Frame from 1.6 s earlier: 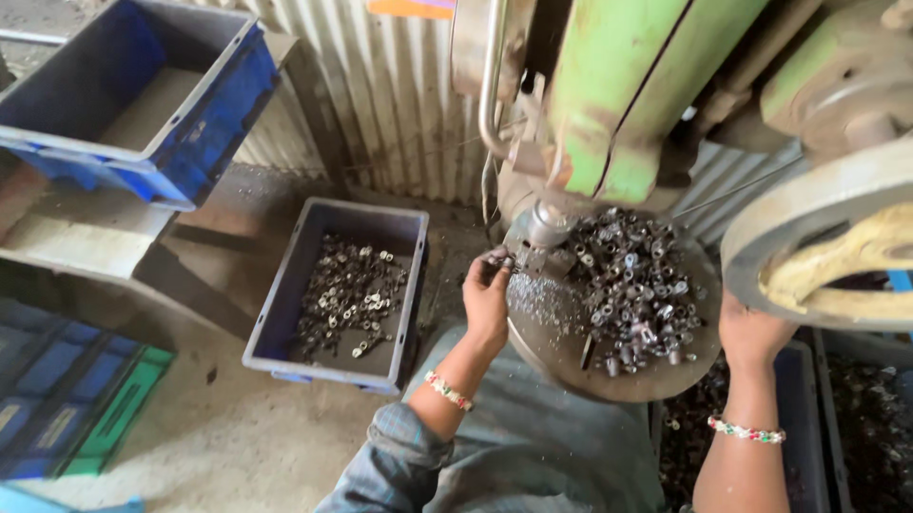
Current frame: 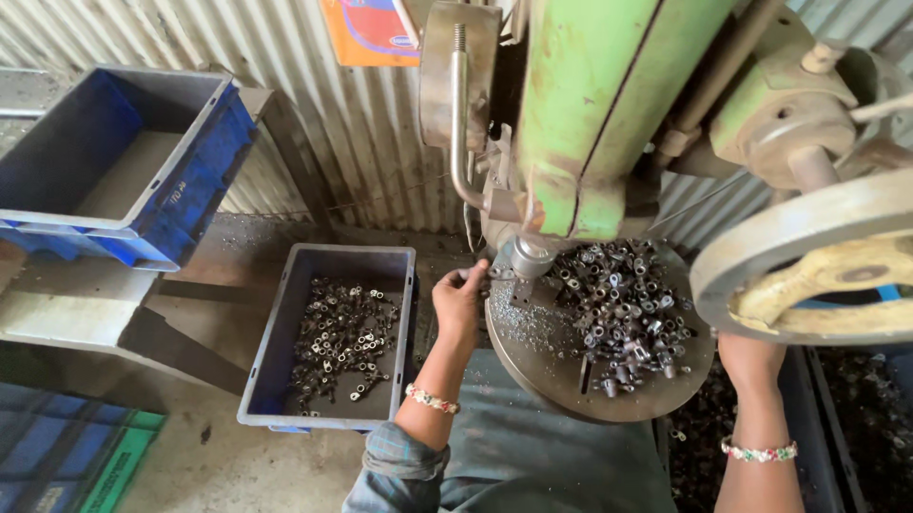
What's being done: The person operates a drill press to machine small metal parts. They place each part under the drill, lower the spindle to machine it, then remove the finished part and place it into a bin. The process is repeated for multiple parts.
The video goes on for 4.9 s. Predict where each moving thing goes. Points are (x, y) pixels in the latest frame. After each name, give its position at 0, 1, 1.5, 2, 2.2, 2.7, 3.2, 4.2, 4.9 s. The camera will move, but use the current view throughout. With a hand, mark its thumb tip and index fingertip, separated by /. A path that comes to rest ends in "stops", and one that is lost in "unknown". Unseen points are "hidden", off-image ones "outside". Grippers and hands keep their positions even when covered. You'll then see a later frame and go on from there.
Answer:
metal drill press feed lever: hidden (770, 245) hidden hidden hidden hidden (736, 295) (772, 257) (775, 245)
small dark metal parts: (484, 281) (496, 289) (505, 265) (380, 308) hidden hidden hidden hidden hidden
small dark metal parts: hidden hidden hidden hidden hidden (559, 281) (482, 318) (501, 284) (505, 283)
left hand: (483, 263)/(483, 271) (499, 269)/(498, 282) (516, 255)/(506, 273) (359, 290)/(368, 289) (495, 323)/(493, 318) (578, 305)/(576, 285) (506, 309)/(491, 304) (496, 285)/(505, 274) (504, 277)/(506, 278)
right hand: (722, 301)/(733, 287) (742, 288)/(732, 277) unknown

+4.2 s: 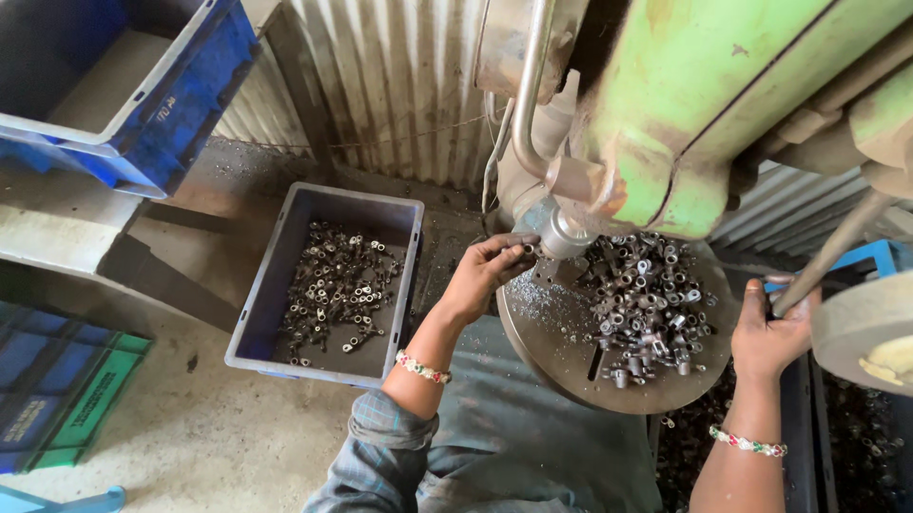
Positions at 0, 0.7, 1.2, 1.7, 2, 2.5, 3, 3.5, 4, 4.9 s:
metal drill press feed lever: (827, 254) (837, 241) (844, 231) (844, 231) (829, 259) (834, 262) (838, 264) (826, 224) (787, 279) (823, 251)
small dark metal parts: (525, 251) (529, 250) (501, 238) (513, 247) (524, 249) (536, 252) (501, 236) hidden hidden hidden
small dark metal parts: hidden hidden hidden hidden hidden hidden hidden hidden (554, 309) (513, 248)
left hand: (520, 251)/(530, 240) (529, 243)/(531, 245) (492, 220)/(491, 242) (507, 229)/(508, 249) (526, 232)/(522, 249) (540, 231)/(538, 249) (491, 215)/(500, 223) (539, 320)/(535, 308) (555, 308)/(544, 298) (509, 238)/(501, 247)
right hand: (752, 285)/(776, 284) (751, 142)/(758, 137) (764, 300)/(762, 300) (765, 306)/(758, 307) (764, 289)/(761, 286) (757, 135)/(749, 138) (760, 304)/(769, 287) (745, 272)/(751, 271) (754, 267)/(754, 274) (753, 278)/(764, 276)

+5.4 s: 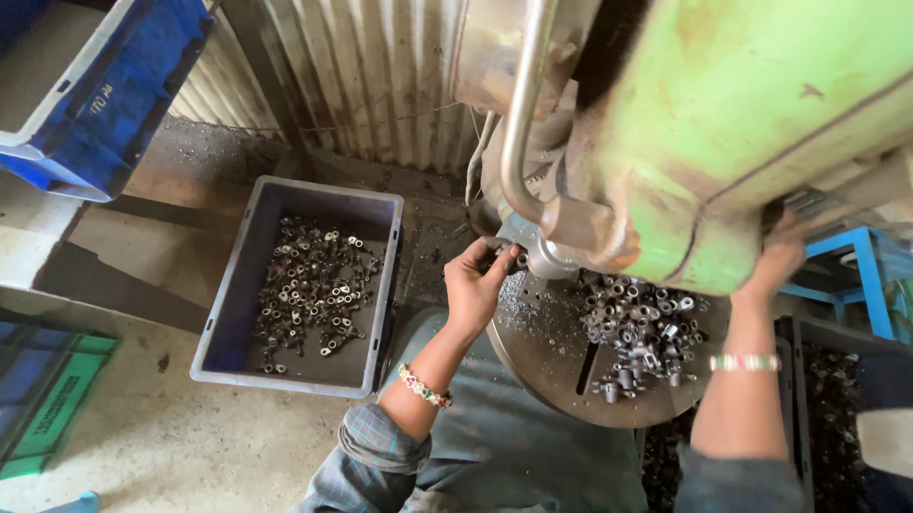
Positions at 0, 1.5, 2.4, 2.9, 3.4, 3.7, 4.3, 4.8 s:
metal drill press feed lever: (813, 222) (812, 238) (805, 315) (794, 312) (783, 310) (832, 248) (815, 216) (819, 232)
small dark metal parts: (514, 259) (514, 255) (350, 244) hidden hidden hidden hidden hidden
small dark metal parts: hidden hidden hidden (579, 306) (514, 307) (505, 251) (515, 253) (512, 245)
left hand: (514, 249)/(513, 250) (512, 235)/(514, 249) (374, 267)/(397, 266) (594, 335)/(584, 307) (539, 308)/(519, 291) (497, 254)/(498, 242) (512, 251)/(510, 251) (510, 242)/(509, 239)
right hand: (754, 210)/(754, 199) (753, 240)/(748, 236) (750, 319)/(776, 308) (732, 304)/(760, 289) (737, 300)/(768, 294) (739, 293)/(762, 291) (756, 200)/(770, 185) (758, 234)/(752, 230)

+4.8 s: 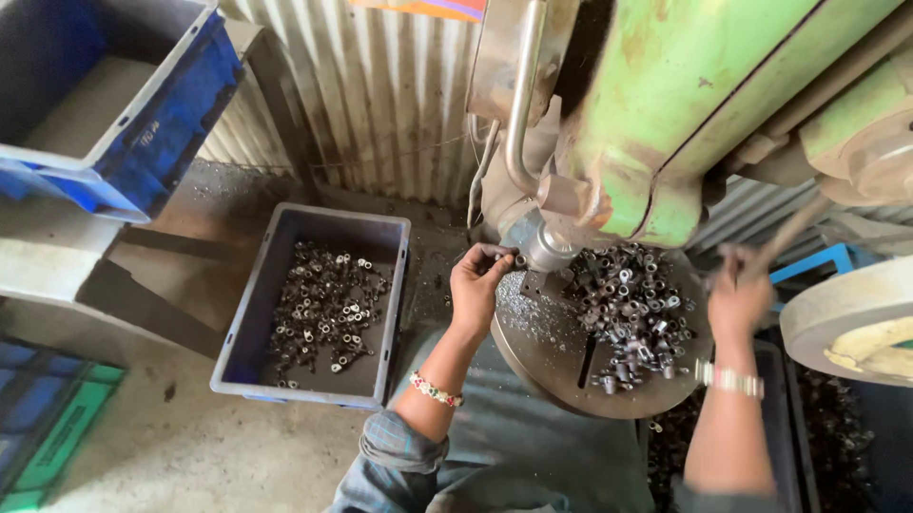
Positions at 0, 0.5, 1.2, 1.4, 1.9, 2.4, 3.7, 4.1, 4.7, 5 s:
metal drill press feed lever: (785, 238) (802, 221) (779, 247) (774, 207) (771, 290) (784, 311) (800, 242) (764, 307) (801, 246) (793, 263)
small dark metal parts: (512, 259) (462, 248) (511, 269) (513, 273) (510, 262) (497, 251) hidden hidden hidden hidden
small dark metal parts: hidden hidden hidden hidden hidden hidden hidden (597, 355) (486, 309) (495, 272)
left hand: (510, 257)/(509, 254) (450, 228)/(455, 246) (509, 253)/(506, 266) (513, 256)/(508, 271) (507, 242)/(501, 261) (499, 237)/(496, 255) (474, 316)/(479, 316) (601, 393)/(604, 378) (505, 320)/(493, 298) (504, 272)/(494, 263)
right hand: (732, 242)/(727, 239) (733, 301)/(731, 291) (730, 259)/(726, 257) (737, 192)/(735, 194) (730, 283)/(728, 276) (735, 317)/(753, 310) (718, 311)/(737, 303) (728, 312)/(755, 296) (722, 303)/(740, 300) (723, 301)/(742, 295)

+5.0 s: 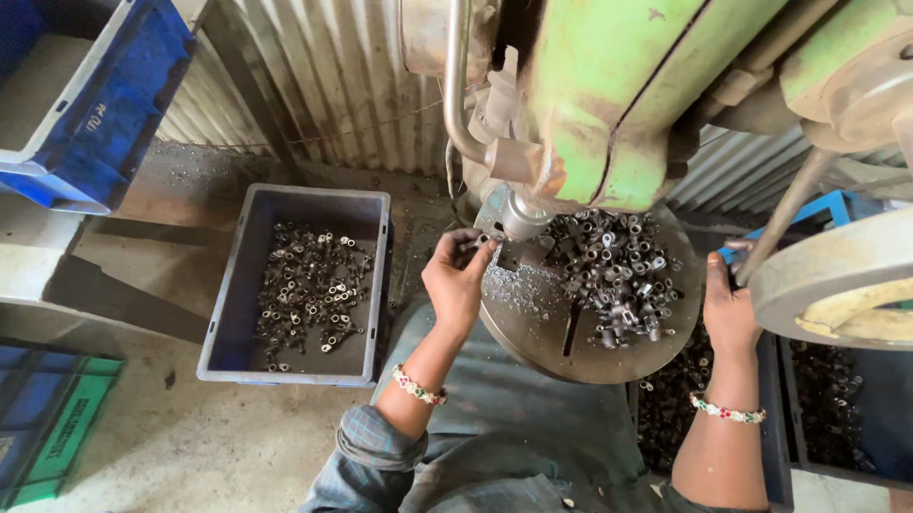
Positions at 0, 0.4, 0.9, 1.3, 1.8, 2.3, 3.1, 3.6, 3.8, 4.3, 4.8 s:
metal drill press feed lever: (785, 214) (787, 218) (768, 182) (764, 165) (794, 190) (779, 212) (778, 269) (782, 225) (784, 208) (788, 165) (786, 205)
small dark metal parts: (478, 242) (491, 238) (493, 241) (494, 236) (479, 235) (493, 241) (364, 218) hidden hidden hidden hidden
small dark metal parts: hidden hidden hidden hidden hidden hidden hidden hidden (579, 316) (455, 251) (491, 232)
left hand: (487, 242)/(477, 233) (499, 240)/(493, 228) (491, 238)/(493, 237) (485, 231)/(486, 232) (468, 213)/(462, 241) (489, 226)/(491, 242) (350, 225)/(372, 227) (578, 348)/(572, 332) (582, 343)/(583, 327) (455, 255)/(451, 244) (487, 228)/(492, 221)
right hand: (713, 257)/(732, 250) (713, 259)/(735, 251) (723, 159)/(730, 147) (718, 154)/(719, 153) (725, 260)/(722, 260) (717, 230)/(715, 227) (736, 269)/(743, 256) (703, 251)/(729, 235) (705, 252)/(737, 228) (696, 248)/(737, 232) (712, 239)/(740, 225)

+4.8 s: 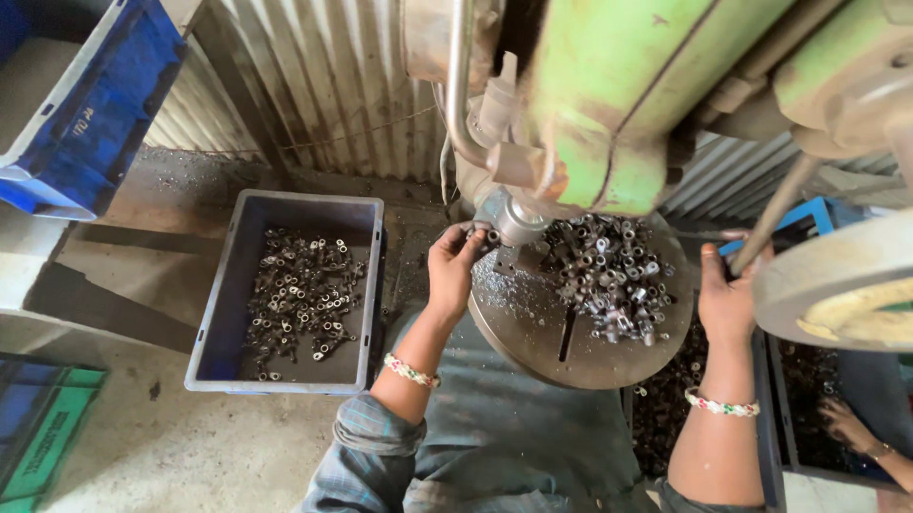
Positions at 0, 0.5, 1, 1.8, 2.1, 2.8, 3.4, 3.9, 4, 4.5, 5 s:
metal drill press feed lever: (775, 211) (781, 206) (786, 200) hidden hidden (746, 207) (762, 197) (775, 188) (775, 196) (766, 253) (758, 305)
small dark metal parts: (486, 238) (489, 242) (481, 234) (474, 228) (475, 233) (445, 221) (487, 241) (480, 235) (483, 237) (489, 232) (453, 231)
left hand: (482, 234)/(488, 227) (488, 237)/(488, 236) (480, 226)/(478, 225) (472, 210)/(474, 207) (475, 213)/(473, 217) (432, 199)/(431, 219) (480, 218)/(477, 233) (468, 216)/(460, 233) (477, 218)/(469, 239) (491, 217)/(490, 235) (436, 219)/(445, 240)
right hand: (703, 245)/(730, 231) (697, 117)/(698, 112) (716, 267)/(711, 262) (700, 268)/(715, 252) (708, 269)/(734, 235) (703, 263)/(714, 246) (706, 269)/(717, 251) (704, 276)/(720, 254) (705, 268)/(712, 255) (698, 125)/(697, 128) (721, 290)/(715, 292)

